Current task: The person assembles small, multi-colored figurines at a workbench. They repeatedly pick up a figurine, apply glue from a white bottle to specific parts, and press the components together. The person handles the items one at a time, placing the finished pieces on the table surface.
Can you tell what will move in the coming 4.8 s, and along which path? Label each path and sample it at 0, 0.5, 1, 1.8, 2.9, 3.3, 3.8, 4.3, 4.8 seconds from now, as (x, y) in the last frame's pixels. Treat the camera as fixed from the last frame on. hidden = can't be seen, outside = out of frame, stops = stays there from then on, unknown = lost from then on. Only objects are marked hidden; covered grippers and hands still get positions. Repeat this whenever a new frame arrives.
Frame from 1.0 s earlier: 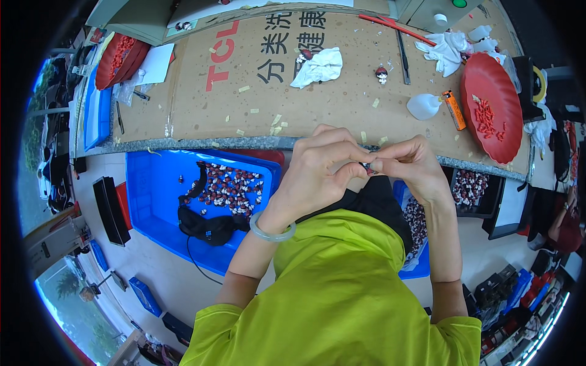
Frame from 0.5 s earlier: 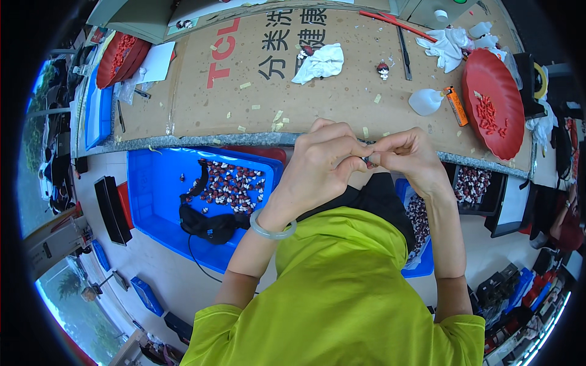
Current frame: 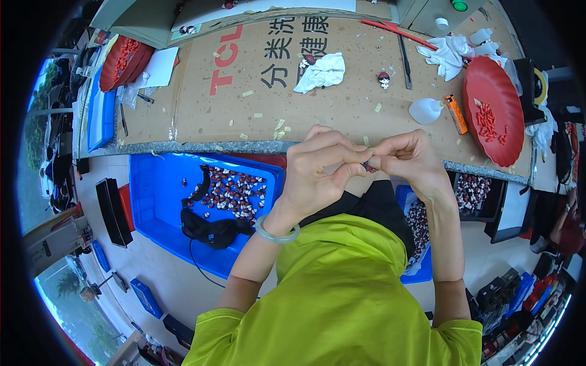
small red, black and white figurine: (368, 167) (363, 168) (361, 171) (365, 170) (359, 169) stops

